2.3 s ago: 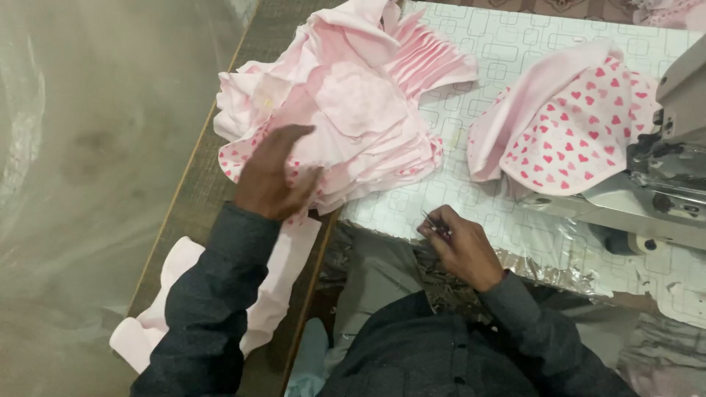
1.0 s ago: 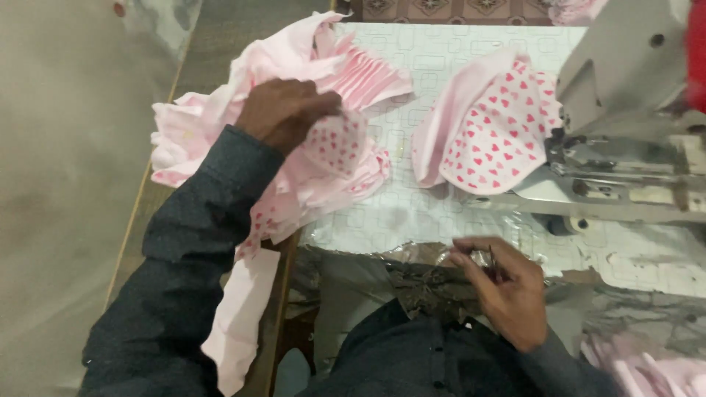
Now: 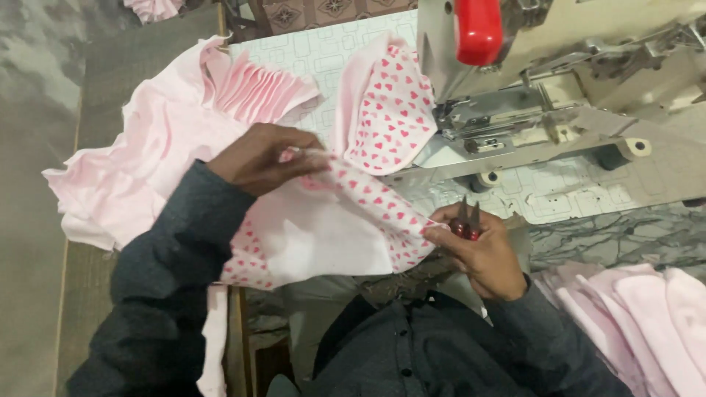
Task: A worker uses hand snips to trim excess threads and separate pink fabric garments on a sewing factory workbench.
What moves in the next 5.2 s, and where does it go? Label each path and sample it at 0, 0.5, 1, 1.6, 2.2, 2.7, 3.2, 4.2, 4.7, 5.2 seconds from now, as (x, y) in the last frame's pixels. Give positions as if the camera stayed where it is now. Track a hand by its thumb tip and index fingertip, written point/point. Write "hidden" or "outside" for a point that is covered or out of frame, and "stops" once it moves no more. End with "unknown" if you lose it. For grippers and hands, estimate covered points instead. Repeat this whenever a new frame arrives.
red-handled thread snips: (468, 223) (499, 190) (501, 185) (494, 175) (482, 180) (479, 188) (459, 199) (483, 197) (481, 190) (477, 209)
pink garment with heart-print panels: (384, 105) (384, 105) (384, 105) (384, 105) (384, 105) (384, 105) (384, 105) (384, 105) (346, 129) (300, 166)
pink garment with heart-print panels: (336, 221) (394, 195) (410, 193) (410, 198) (338, 174) (349, 172) (379, 163) (395, 175) stops
left hand: (328, 164)/(327, 163) (424, 123)/(415, 107) (454, 155)/(443, 133) (434, 131)/(428, 115) (241, 172)/(276, 123) (429, 173)/(438, 148) (432, 161)/(451, 143) (441, 218)/(457, 154) (366, 104)/(387, 59) (294, 116)/(292, 127)
right hand: (426, 231)/(433, 221) (455, 197)/(464, 183) (463, 181)/(464, 180) (461, 169)/(461, 167) (449, 173)/(453, 183) (446, 185)/(444, 186) (435, 181)/(433, 189) (454, 189)/(457, 180) (446, 181)/(458, 178) (444, 209)/(444, 206)

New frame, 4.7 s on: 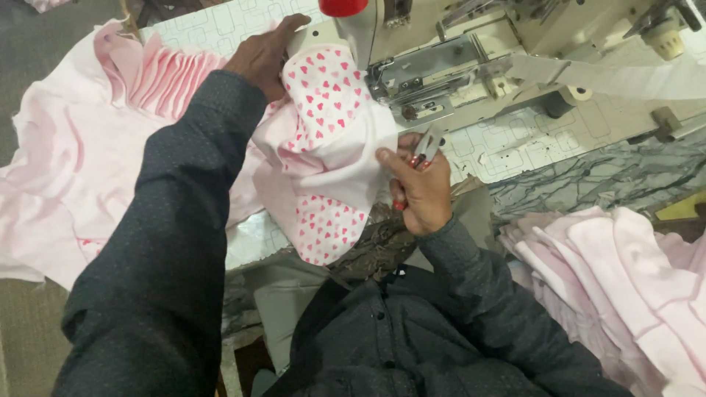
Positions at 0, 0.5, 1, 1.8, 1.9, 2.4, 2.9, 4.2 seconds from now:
red-handled thread snips: (421, 157) (421, 177) (423, 171) (254, 208) (259, 210) (238, 214) (239, 211) (229, 185)
pink garment with heart-print panels: (276, 108) (224, 157) (203, 177) (134, 200) (145, 202) (130, 214) (121, 226) (96, 266)
pink garment with heart-print panels: (329, 160) (331, 158) (324, 140) (307, 146) (308, 146) (294, 157) (293, 159) (288, 160)
left hand: (295, 77)/(307, 23) (206, 101)/(208, 114) (194, 154)/(215, 113) (206, 187)/(195, 177) (203, 188)/(199, 183) (209, 187)/(207, 179) (217, 196)/(211, 187) (173, 226)/(168, 217)
right hand: (385, 153)/(398, 147) (387, 182)/(388, 178) (393, 174)/(412, 193) (241, 186)/(227, 181) (251, 190)/(238, 187) (229, 187)/(221, 203) (229, 178)/(227, 198) (231, 198)/(229, 177)

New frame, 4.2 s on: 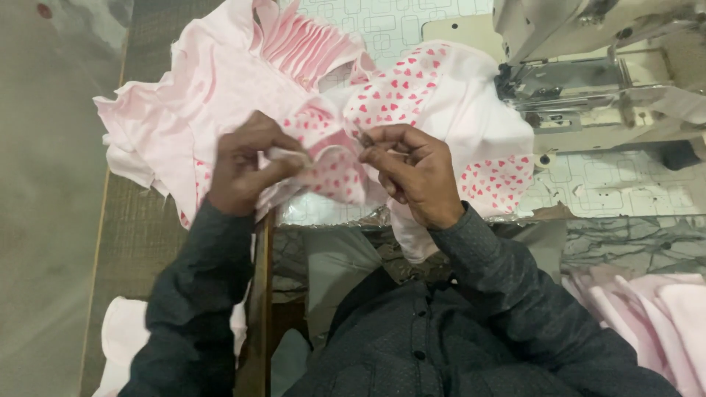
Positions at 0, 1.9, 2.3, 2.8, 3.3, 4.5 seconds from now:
red-handled thread snips: (366, 141) (6, 282) (150, 305) (240, 320) (228, 325) hidden
pink garment with heart-print panels: (320, 160) outside outside (124, 376) (134, 396) (152, 329)
pink garment with heart-print panels: (447, 127) (438, 139) stops
left hand: (305, 164)/(301, 156) outside outside/(186, 381) outside/(175, 369) outside (166, 388)/(120, 354)
right hand: (366, 153)/(366, 134) outside (230, 318)/(211, 345) (224, 311)/(213, 319) (222, 314)/(205, 324) (228, 187)/(190, 154)

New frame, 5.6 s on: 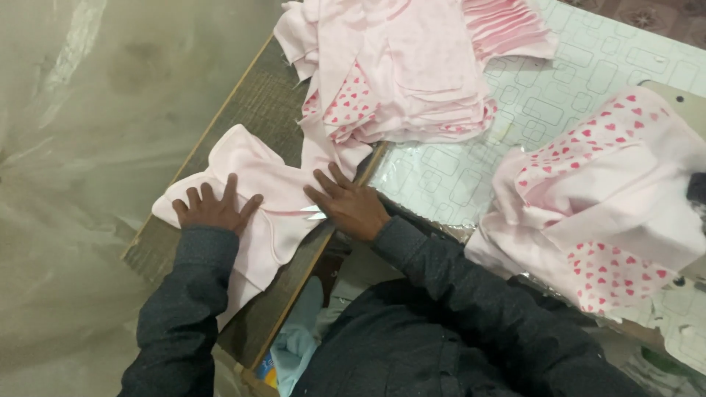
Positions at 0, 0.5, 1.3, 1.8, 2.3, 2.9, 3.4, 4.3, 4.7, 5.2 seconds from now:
red-handled thread snips: (318, 213) (423, 239) (669, 299) (653, 321) (681, 313) (626, 279) (705, 288) outside outside (664, 314)
pink garment with heart-print panels: (248, 210) (656, 232) stops
pink garment with heart-print panels: (590, 198) (590, 198) (596, 218) (590, 232) (603, 199) (608, 186) (616, 201) (627, 197) (606, 196) (551, 202)
left hand: (259, 194)/(231, 178) (444, 195)/(435, 176) (483, 238)/(486, 227) (453, 224)/(490, 252) (491, 189)/(531, 211) (500, 193)/(537, 212) (571, 302)/(597, 304) (563, 285)/(544, 273) (517, 238)/(529, 235) (516, 319)/(521, 312)
right hand: (325, 204)/(308, 189) (548, 315)/(532, 292) (614, 286)/(620, 283) (603, 297)/(610, 292) (634, 285)/(640, 277) (616, 247)/(608, 262) (672, 250)/(670, 262) outside (677, 325)/(668, 309) (548, 260)/(556, 245)

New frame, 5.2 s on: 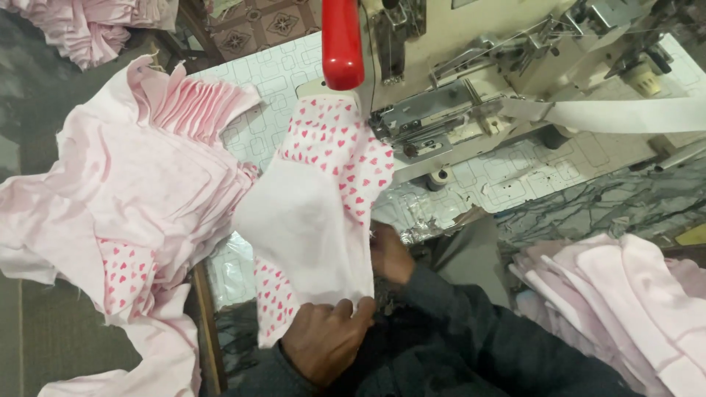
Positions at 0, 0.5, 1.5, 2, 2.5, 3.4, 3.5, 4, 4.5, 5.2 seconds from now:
red-handled thread snips: (428, 224) (392, 218) (441, 181) (400, 213) (450, 194) (447, 182) (444, 188) (401, 213) (444, 176) (412, 185)
pink garment with heart-print panels: (320, 210) (343, 215) (372, 184) (364, 184) (379, 185) (351, 130) (366, 138) (378, 142) (347, 132) (319, 122)
left hand: (366, 317)/(364, 309) (370, 177)/(386, 157) (346, 113)/(346, 110) (360, 229)/(346, 218) (375, 228)/(392, 211) (292, 169)/(251, 141) (277, 160)/(250, 131) (379, 179)/(392, 153) (376, 194)/(373, 162) (347, 146)/(319, 116)
right hand: (368, 240)/(362, 225) (358, 226)/(358, 223) (398, 183)/(406, 177) (383, 215)/(407, 202) (429, 190)/(421, 207) (404, 177)/(411, 173) (412, 179)/(410, 175) (367, 208)/(375, 219) (401, 173)/(408, 171) (373, 182)/(378, 185)

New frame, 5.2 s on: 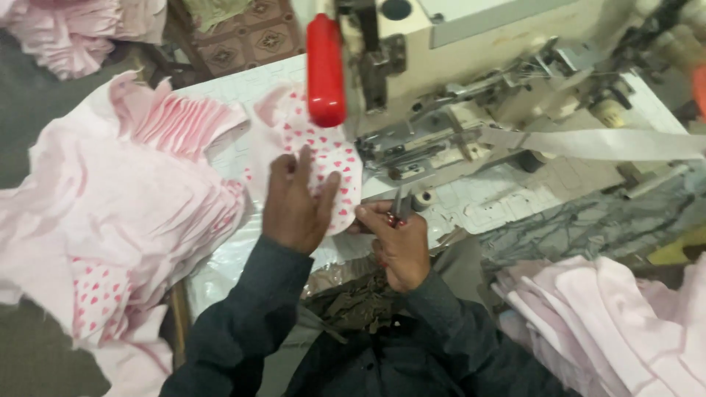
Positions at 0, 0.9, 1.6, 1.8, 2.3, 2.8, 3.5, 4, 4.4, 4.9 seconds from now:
red-handled thread snips: (398, 212) (348, 279) (446, 245) (427, 221) (432, 220) (426, 207) (368, 252) (395, 236) (428, 210) (422, 202)
pink garment with heart-print panels: (307, 160) (301, 117) (301, 117) (301, 117) (301, 117) (301, 117) (301, 117) (301, 117) (301, 117) (271, 133)
pink garment with heart-print panels: (116, 198) (94, 199) (347, 308) (323, 240) (351, 225) (350, 221) (344, 210) (333, 209) (342, 213) (332, 206)
left hand: (335, 172)/(308, 141) (141, 183)/(133, 182) (319, 240)/(322, 244) (334, 154)/(318, 147) (367, 194)/(366, 173) (358, 171)/(352, 153) (367, 227)/(384, 179) (362, 242)/(373, 174) (370, 252)/(374, 181) (267, 128)/(291, 112)
right hand: (360, 209)/(365, 211) (320, 289)/(314, 278) (408, 250)/(410, 251) (393, 222)/(393, 225) (401, 221)/(400, 222) (394, 203)/(393, 203) (333, 241)/(343, 253) (371, 224)/(371, 225) (389, 202)/(406, 202) (392, 198)/(411, 199)

